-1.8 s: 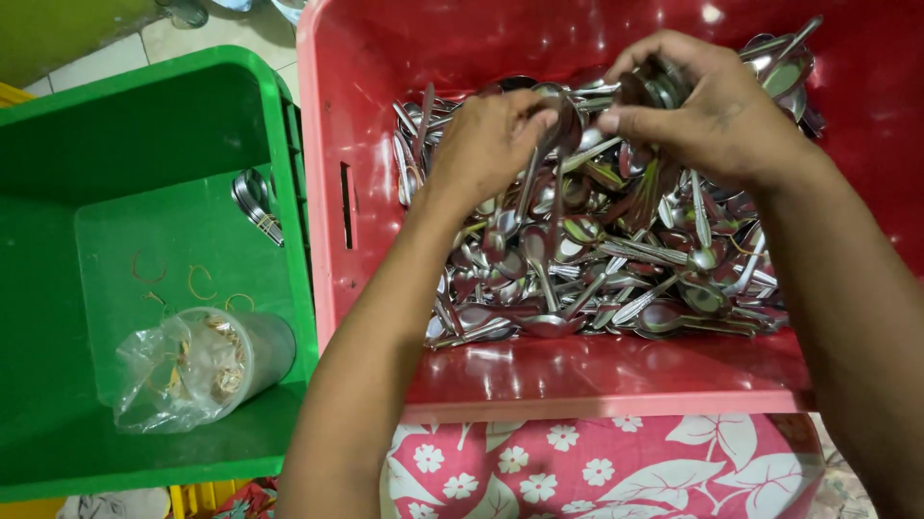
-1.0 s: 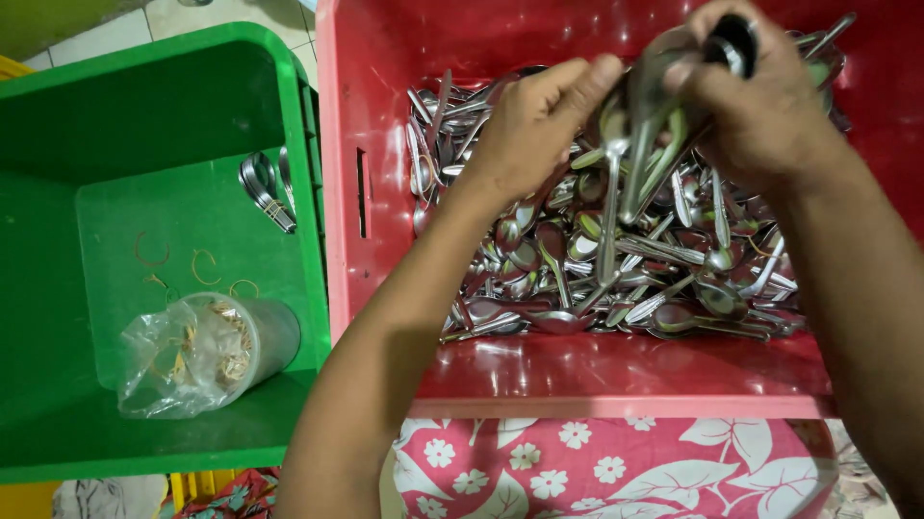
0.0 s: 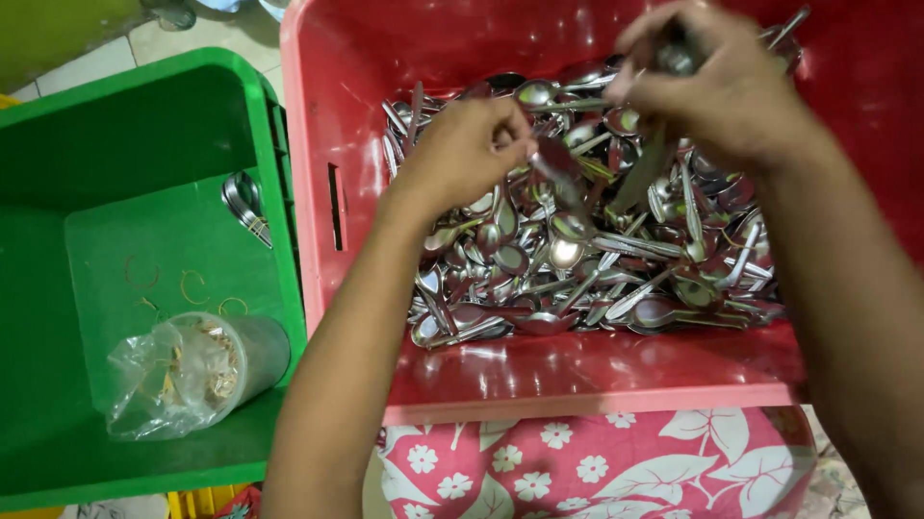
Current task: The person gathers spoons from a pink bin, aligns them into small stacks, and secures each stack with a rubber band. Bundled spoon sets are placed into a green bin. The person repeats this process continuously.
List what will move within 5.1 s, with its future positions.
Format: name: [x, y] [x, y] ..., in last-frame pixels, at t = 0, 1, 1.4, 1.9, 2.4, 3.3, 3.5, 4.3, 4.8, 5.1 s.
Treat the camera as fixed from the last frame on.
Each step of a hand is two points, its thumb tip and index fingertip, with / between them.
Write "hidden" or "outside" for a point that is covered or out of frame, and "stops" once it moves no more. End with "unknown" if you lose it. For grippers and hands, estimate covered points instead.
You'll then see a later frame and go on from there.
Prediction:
stack of steel spoons: [661, 101] [646, 104] [595, 144] [622, 132] [622, 114] [618, 114] [648, 110] [581, 160] [621, 144] [619, 136]
left hand: [522, 150]/[522, 154] [529, 207]/[523, 200] [559, 150]/[555, 145] [501, 245]/[502, 244] [510, 124]/[521, 109] [565, 146]/[564, 159] [475, 197]/[452, 189] [522, 174]/[512, 169] [501, 223]/[506, 213] [495, 178]/[495, 177]
right hand: [622, 91]/[629, 43] [599, 145]/[605, 97] [575, 180]/[575, 145] [604, 148]/[577, 121] [596, 123]/[583, 90] [604, 84]/[609, 48] [650, 77]/[638, 21] [546, 204]/[542, 153] [594, 134]/[572, 95] [575, 146]/[568, 107]

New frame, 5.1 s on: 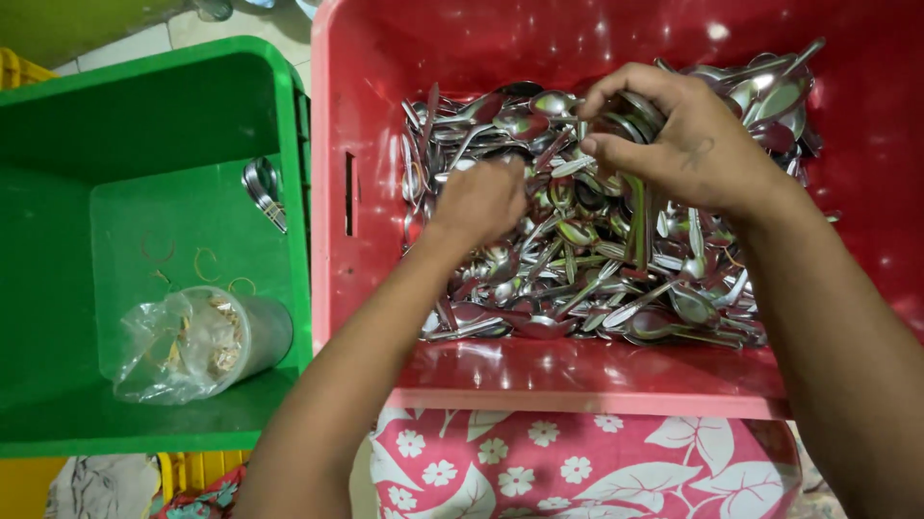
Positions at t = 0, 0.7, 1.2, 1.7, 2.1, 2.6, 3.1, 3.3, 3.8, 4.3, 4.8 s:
stack of steel spoons: [635, 151] [623, 247] [697, 222] [718, 218] [682, 274] [645, 253] [642, 270] [646, 292] [653, 305] [476, 298] [507, 246]
left hand: [508, 186]/[509, 185] [549, 337]/[540, 342] [547, 365]/[525, 321] [628, 326]/[577, 242] [627, 281]/[604, 307] [578, 261]/[608, 281] [592, 283]/[605, 328] [581, 272]/[623, 259] [616, 309]/[616, 298] [446, 241]/[484, 285] [470, 297]/[484, 284]
right hand: [591, 158]/[587, 120] [623, 204]/[628, 145] [728, 192]/[749, 121] [740, 194]/[797, 126] [786, 200]/[741, 172] [740, 216]/[697, 155] [656, 232]/[682, 170] [710, 205]/[734, 197] [745, 201]/[729, 213] [509, 340]/[526, 286] [536, 337]/[534, 312]

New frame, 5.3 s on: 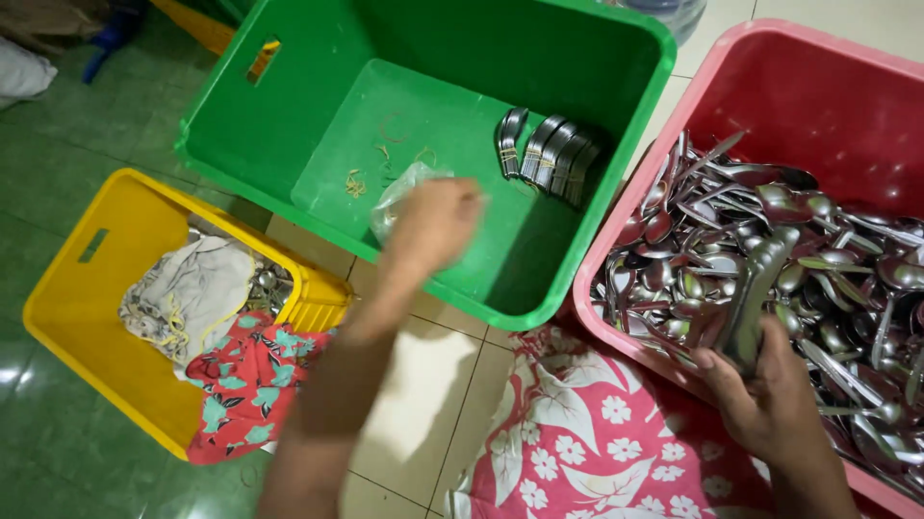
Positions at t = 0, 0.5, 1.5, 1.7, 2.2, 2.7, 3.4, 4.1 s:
stack of steel spoons: [754, 300] [720, 299] [714, 293] [729, 286] outside outside [904, 297] [819, 288]
yellow rubber band: hidden hidden hidden [441, 158] [622, 212] [909, 299] outside hidden
left hand: [479, 204]/[480, 199] [373, 189]/[376, 191] [379, 171]/[373, 166] [423, 150]/[421, 141] [837, 248]/[842, 228] [878, 298]/[909, 295] outside [894, 265]/[841, 307]
right hand: [698, 358]/[716, 342] [681, 362]/[694, 322] [683, 357]/[703, 327] [693, 353]/[702, 321] outside/[914, 299] outside/[916, 320] [835, 343]/[876, 310] [898, 392]/[879, 365]

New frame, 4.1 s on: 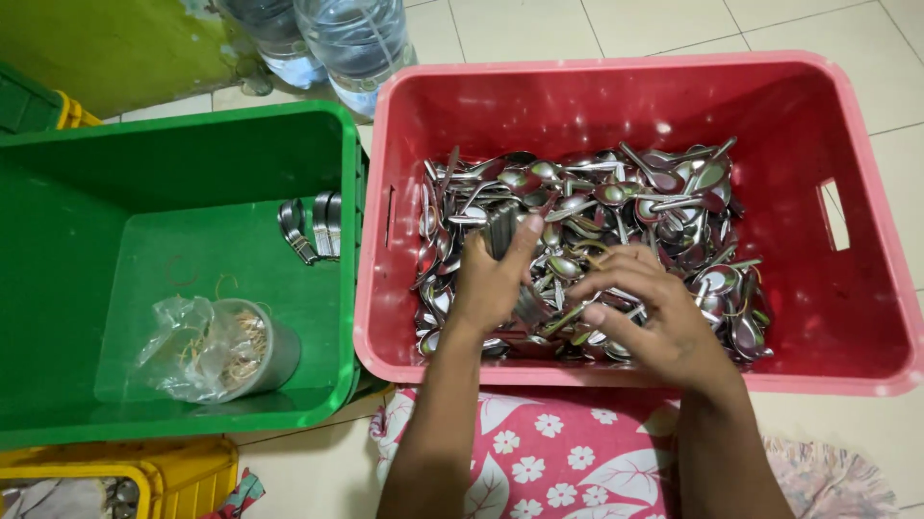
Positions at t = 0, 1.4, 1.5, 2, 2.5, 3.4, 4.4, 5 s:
stack of steel spoons: [511, 259] [589, 260] [588, 263] [623, 271] [608, 286] [458, 203] [527, 235] [477, 203]
yellow rubber band: hidden [580, 278] [576, 283] [658, 247] [614, 268] [467, 222] [526, 253] [528, 230]
left hand: [538, 221]/[535, 264] [594, 317]/[585, 280] [588, 317]/[589, 263] [608, 315]/[603, 275] [594, 315]/[581, 300] [492, 235]/[487, 240] [531, 279]/[520, 245] [507, 236]/[503, 236]
right hand: [582, 314]/[570, 297] [552, 300]/[557, 259] [553, 293]/[556, 274] [639, 237]/[646, 240] [614, 300]/[595, 263] [701, 316]/[700, 330] [593, 305]/[556, 294] [652, 277]/[644, 207]

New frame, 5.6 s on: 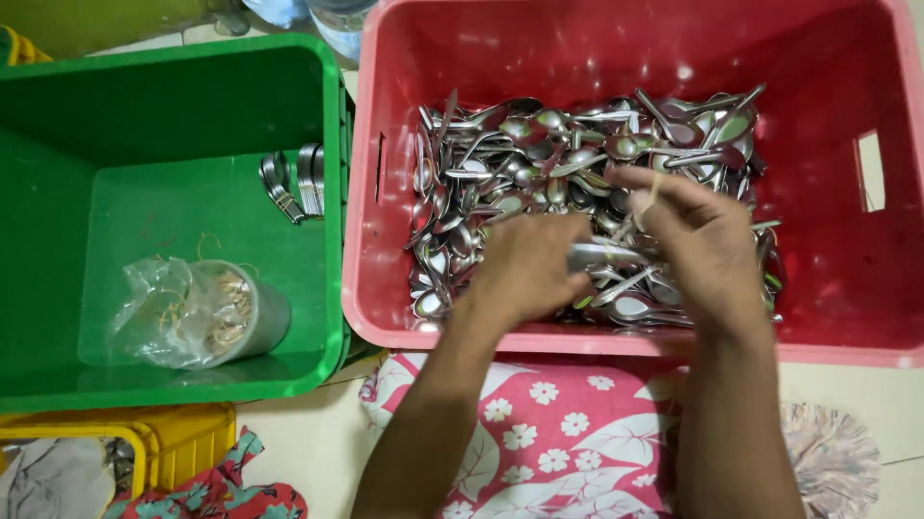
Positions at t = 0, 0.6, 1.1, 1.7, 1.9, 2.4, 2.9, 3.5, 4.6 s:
stack of steel spoons: [589, 257] [537, 171] [535, 164] [579, 240] [578, 250] [562, 213] [313, 192] [249, 193] [276, 184]
yellow rubber band: [648, 202] [535, 215] [575, 200] [624, 223] [591, 250] hidden hidden hidden [286, 195]
banded bundle of steel spoons: [277, 189] [277, 189] [277, 189] [277, 189] [277, 189] [277, 189] [277, 189] [277, 189] [299, 182]
left hand: [575, 271]/[576, 237] [545, 212]/[549, 187] [553, 203]/[552, 186] [566, 251]/[557, 231] [557, 259]/[555, 243] [535, 237]/[495, 159] [343, 181]/[320, 148] [255, 196]/[226, 192] [321, 235]/[320, 233]
right hand: [634, 206]/[630, 165] [577, 276]/[565, 292] [687, 239]/[683, 201] [638, 206]/[631, 184] [670, 206]/[664, 190] [571, 242]/[580, 202] [532, 319]/[519, 251] [569, 282]/[562, 236] [545, 292]/[539, 249]

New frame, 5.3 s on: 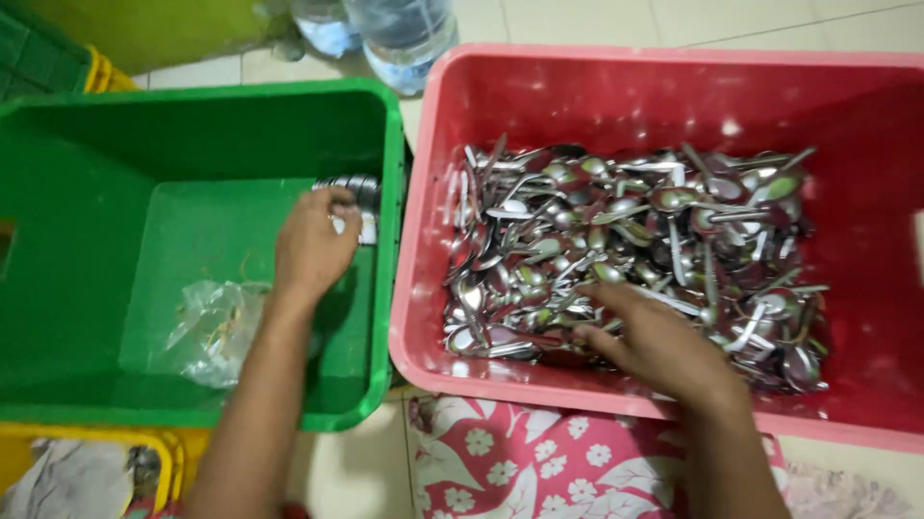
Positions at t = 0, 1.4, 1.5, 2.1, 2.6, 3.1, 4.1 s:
small bunch of steel spoons: hidden [788, 234] [803, 198] [820, 202] [757, 211] [728, 197] [689, 236]
left hand: [354, 229]/[349, 211] [600, 264]/[584, 254] [600, 266]/[588, 256] [642, 265]/[659, 259] [671, 232]/[663, 229] [671, 180]/[659, 194] [621, 245]/[626, 239]
right hand: [588, 341]/[582, 301] [783, 229]/[792, 223] [818, 205]/[834, 200] [826, 194]/[816, 175] [737, 227]/[730, 182] [727, 204]/[708, 177] [689, 249]/[681, 230]

